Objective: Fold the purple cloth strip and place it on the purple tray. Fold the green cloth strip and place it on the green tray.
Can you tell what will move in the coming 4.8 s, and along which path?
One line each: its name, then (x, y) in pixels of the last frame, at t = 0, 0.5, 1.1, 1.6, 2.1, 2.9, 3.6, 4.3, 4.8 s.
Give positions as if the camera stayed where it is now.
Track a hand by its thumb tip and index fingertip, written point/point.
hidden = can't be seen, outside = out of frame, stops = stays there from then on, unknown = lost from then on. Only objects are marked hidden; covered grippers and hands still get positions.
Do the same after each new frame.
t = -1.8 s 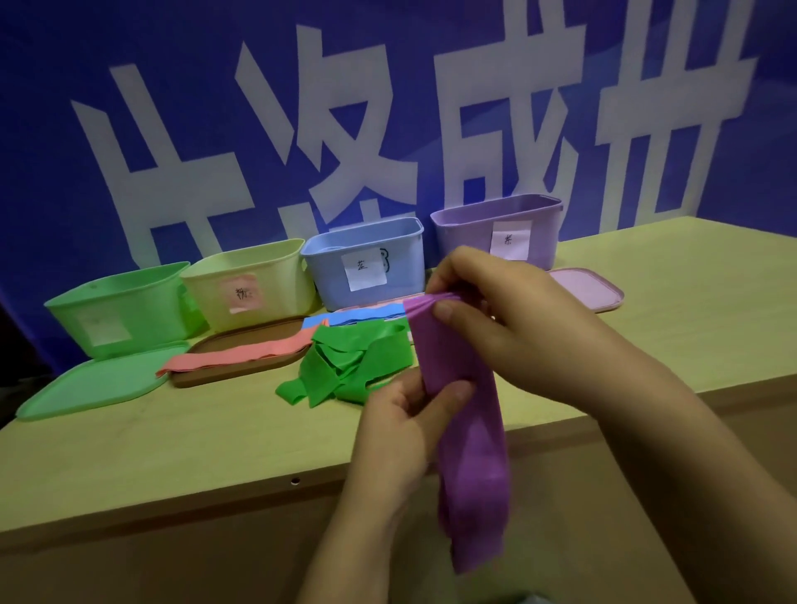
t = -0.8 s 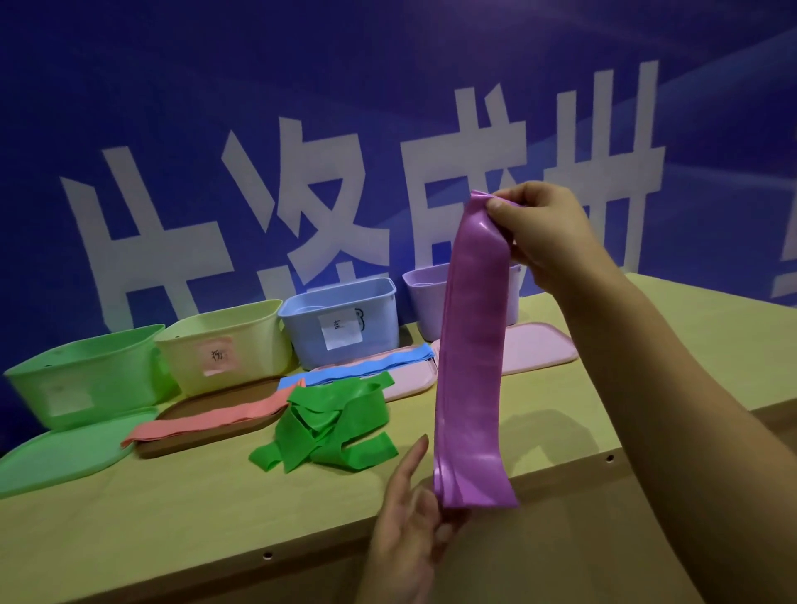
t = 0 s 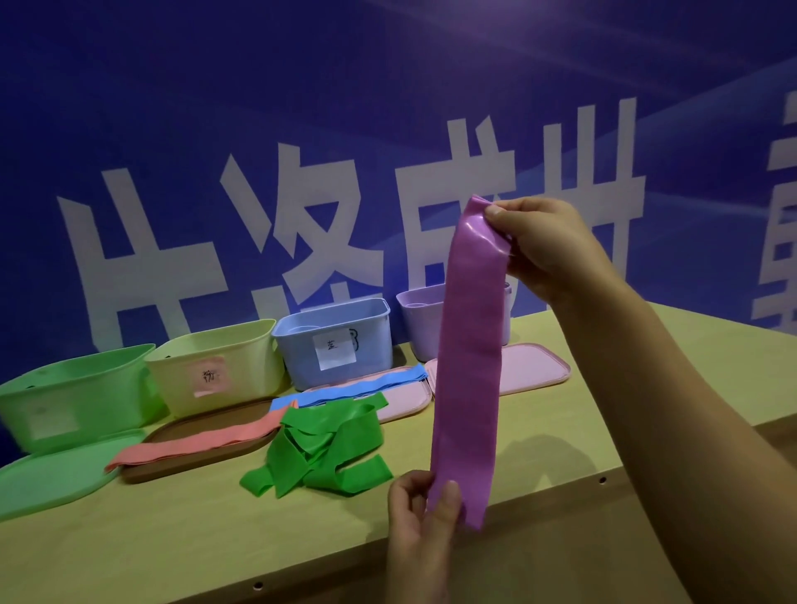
purple cloth strips: (468, 361) (465, 355) (472, 351) (498, 336) (514, 360) (520, 362) stops
green cloth strip: (324, 436) (324, 436) (324, 436) (324, 436) (324, 436) (324, 436) (329, 399) (365, 324) (427, 334)
left hand: (476, 481)/(444, 478) (470, 480)/(443, 474) (388, 420)/(397, 394) (408, 361)/(427, 361) (455, 373)/(456, 371) (454, 360)/(459, 351) (355, 441)/(352, 424) (367, 325)/(368, 319) (379, 317)/(407, 280)
right hand: (485, 210)/(474, 214) (486, 193)/(474, 196) (561, 270)/(557, 269) (576, 306)/(577, 309) (577, 338)/(590, 345) (540, 320)/(547, 316) (358, 424)/(367, 418) (394, 301)/(387, 327) (423, 301)/(416, 315)

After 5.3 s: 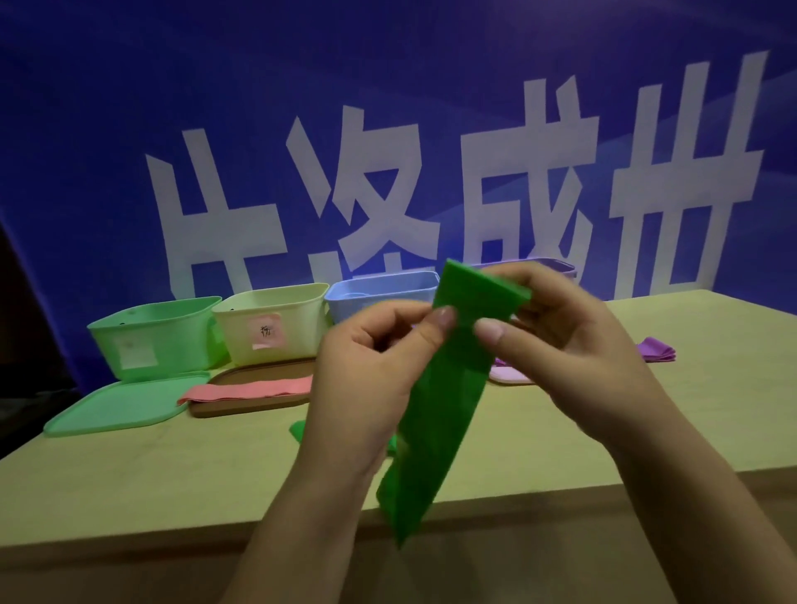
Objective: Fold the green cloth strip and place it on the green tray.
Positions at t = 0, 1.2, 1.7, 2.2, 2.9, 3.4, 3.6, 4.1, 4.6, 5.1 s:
green cloth strip: (442, 399) (432, 438) (323, 513) (274, 491) (280, 492) (324, 494) (336, 495) (431, 496) (481, 486) (427, 459)
green cloth strip: (369, 404) (369, 404) (361, 401) (355, 399) (382, 359) (416, 360) (425, 372) (440, 355) (471, 366) (427, 439)
left hand: (453, 320)/(458, 318) (420, 496)/(412, 516) (329, 411)/(335, 402) (274, 424)/(282, 426) (289, 422)/(296, 403) (313, 432)/(334, 419) (355, 398)/(375, 406) (406, 406)/(424, 418) (445, 409)/(467, 405) (422, 349)/(439, 358)
right hand: (479, 325)/(465, 291) (452, 331)/(450, 326) (317, 436)/(331, 421) (353, 389)/(362, 371) (367, 318)/(366, 324) (408, 316)/(405, 321) (420, 314)/(414, 316) (440, 295)/(435, 289) (474, 287)/(467, 282) (473, 353)/(460, 326)

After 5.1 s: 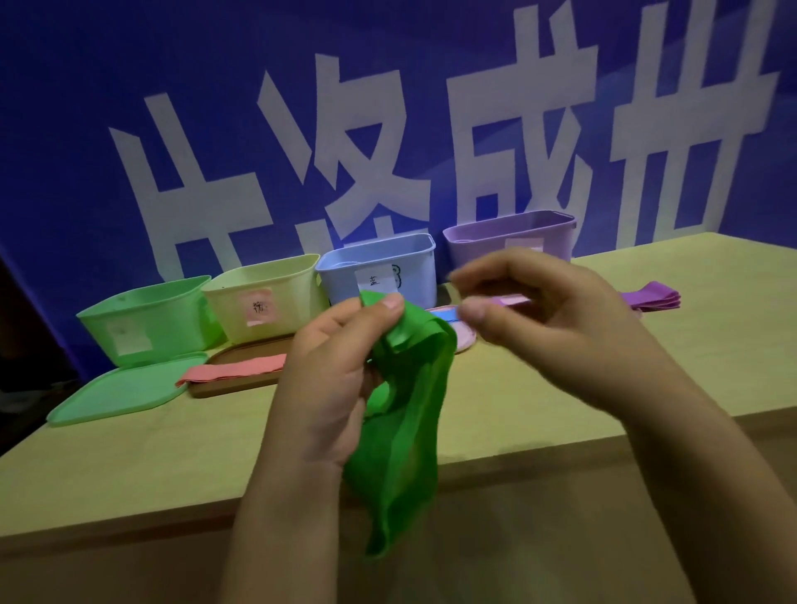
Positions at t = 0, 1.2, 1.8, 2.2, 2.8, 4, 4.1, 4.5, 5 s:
green cloth strip: (389, 436) (449, 442) (461, 443) (459, 447) (450, 441) (451, 421) (437, 403) (362, 296) (362, 320)
green cloth strip: (417, 405) (475, 448) (478, 443) (467, 447) (453, 441) (457, 421) (441, 403) (362, 296) (362, 320)
left hand: (405, 310)/(425, 319) (413, 315)/(426, 284) (426, 325)/(453, 316) (421, 314)/(436, 317) (425, 318)/(438, 316) (430, 283)/(432, 264) (416, 261)/(422, 240) (275, 113)/(266, 91) (294, 141)/(297, 117)
right hand: (459, 310)/(445, 282) (460, 314)/(450, 307) (482, 313)/(479, 307) (461, 331)/(473, 314) (463, 339)/(472, 335) (438, 376)/(464, 347) (433, 416)/(450, 388) (414, 447)/(428, 448) (410, 477)/(429, 473)

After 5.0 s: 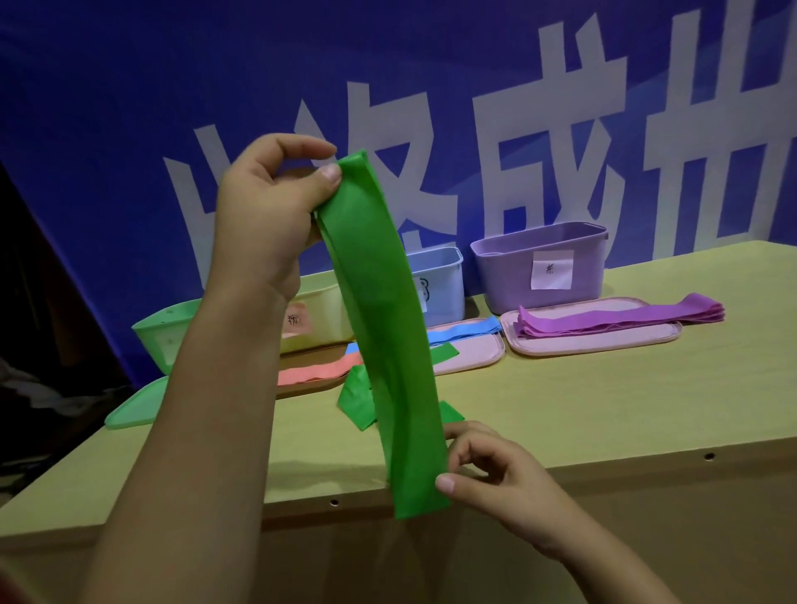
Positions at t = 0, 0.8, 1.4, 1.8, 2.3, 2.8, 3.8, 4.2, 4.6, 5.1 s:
green cloth strip: (392, 334) (361, 329) (358, 298) (356, 302) (346, 302) (381, 413) (292, 471) (312, 473) (331, 475) (342, 455)
green cloth strip: (392, 334) (361, 329) (358, 298) (356, 302) (346, 302) (381, 413) (292, 471) (312, 473) (331, 475) (342, 455)
green cloth strip: (396, 410) (396, 410) (396, 410) (396, 410) (396, 410) (396, 410) (396, 410) (396, 400) (382, 332) (386, 348)
left hand: (331, 170)/(334, 149) (262, 188)/(278, 165) (262, 144)/(279, 117) (262, 132)/(282, 106) (248, 123)/(267, 98) (340, 251)/(376, 246) (269, 368)/(288, 351) (290, 385)/(294, 365) (311, 387)/(324, 370) (361, 357)/(333, 316)
right hand: (439, 487)/(458, 485) (454, 464)/(455, 475) (423, 453)/(449, 386) (411, 467)/(421, 401) (401, 468)/(406, 436) (382, 410)/(381, 361) (327, 472)/(339, 488) (394, 412)/(395, 388) (373, 296)/(379, 299) (400, 319)/(372, 310)

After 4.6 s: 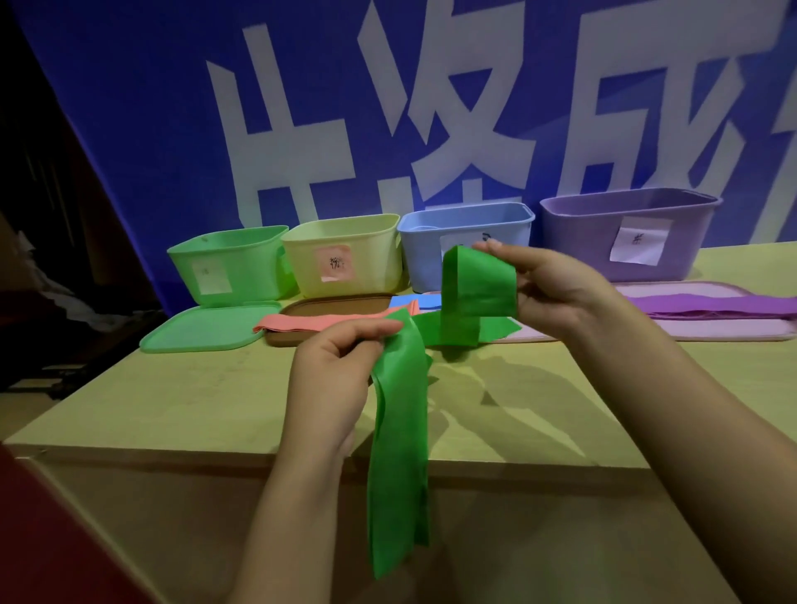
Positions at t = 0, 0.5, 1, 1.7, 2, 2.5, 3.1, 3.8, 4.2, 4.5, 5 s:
green cloth strip: (398, 442) (427, 427) (483, 472) (617, 480) (632, 474) (657, 487) (649, 480) (656, 498) (663, 484) (669, 497) (641, 511)
green cloth strip: (398, 442) (427, 427) (483, 472) (617, 480) (632, 474) hidden hidden hidden hidden hidden hidden
green cloth strip: (471, 286) (507, 305) (587, 365) (793, 356) outside (767, 522) (718, 501) (729, 522) (749, 507) (755, 525) (735, 542)
left hand: (378, 340)/(400, 322) (456, 314)/(429, 258) (512, 308)/(517, 312) (592, 325)/(647, 320) (565, 316)/(611, 263) (605, 316)/(632, 294) (644, 323)/(659, 301) (618, 351)/(646, 313) (619, 371)/(639, 323) (591, 357)/(640, 315) (592, 367)/(670, 339)
right hand: (471, 241)/(464, 247) (509, 273)/(492, 255) (533, 366)/(531, 302) outside/(758, 162) outside (705, 332)/(677, 323) (649, 325)/(646, 317) (642, 337)/(646, 332) (641, 345)/(643, 339) (649, 346)/(655, 337) (669, 357)/(669, 332)

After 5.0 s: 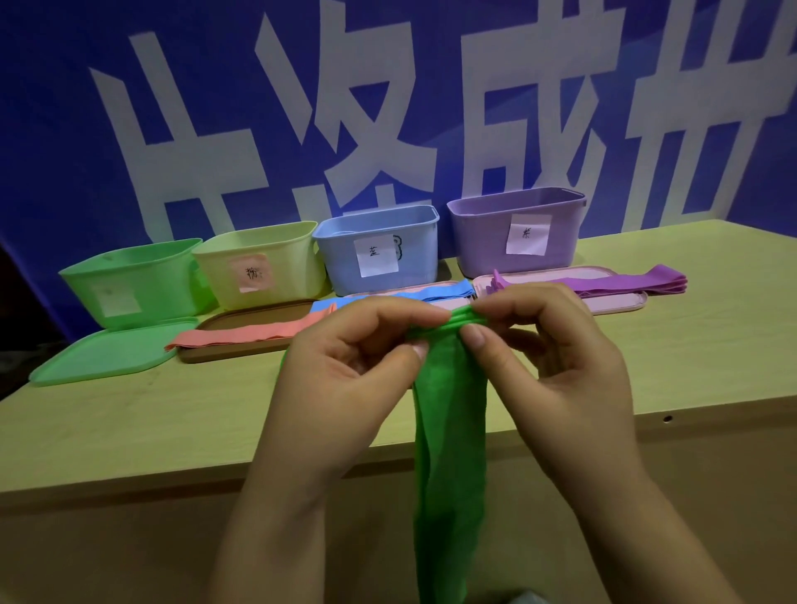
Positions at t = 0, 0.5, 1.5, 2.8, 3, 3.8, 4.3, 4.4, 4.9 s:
green cloth strip: (450, 455) (447, 466) (458, 470) (441, 452) (456, 423) (430, 332) (413, 328) (417, 319) (416, 311)
green cloth strip: (453, 455) (450, 466) (461, 470) (441, 452) (456, 423) (430, 332) (413, 328) (417, 319) (416, 311)
left hand: (423, 344)/(459, 313) (428, 364)/(449, 328) (445, 366)/(447, 338) (433, 363)/(430, 336) (426, 369)/(440, 350) (433, 426)/(431, 415) (400, 446)/(386, 439) (409, 454)/(399, 439) (409, 441)/(400, 439)
right hand: (472, 329)/(471, 308) (462, 348)/(454, 329) (458, 344)/(460, 345) (430, 320)/(431, 311) (415, 308)/(414, 304) (435, 188)/(438, 173) (444, 153)/(447, 136) (434, 147)/(437, 130) (411, 117)/(413, 94)

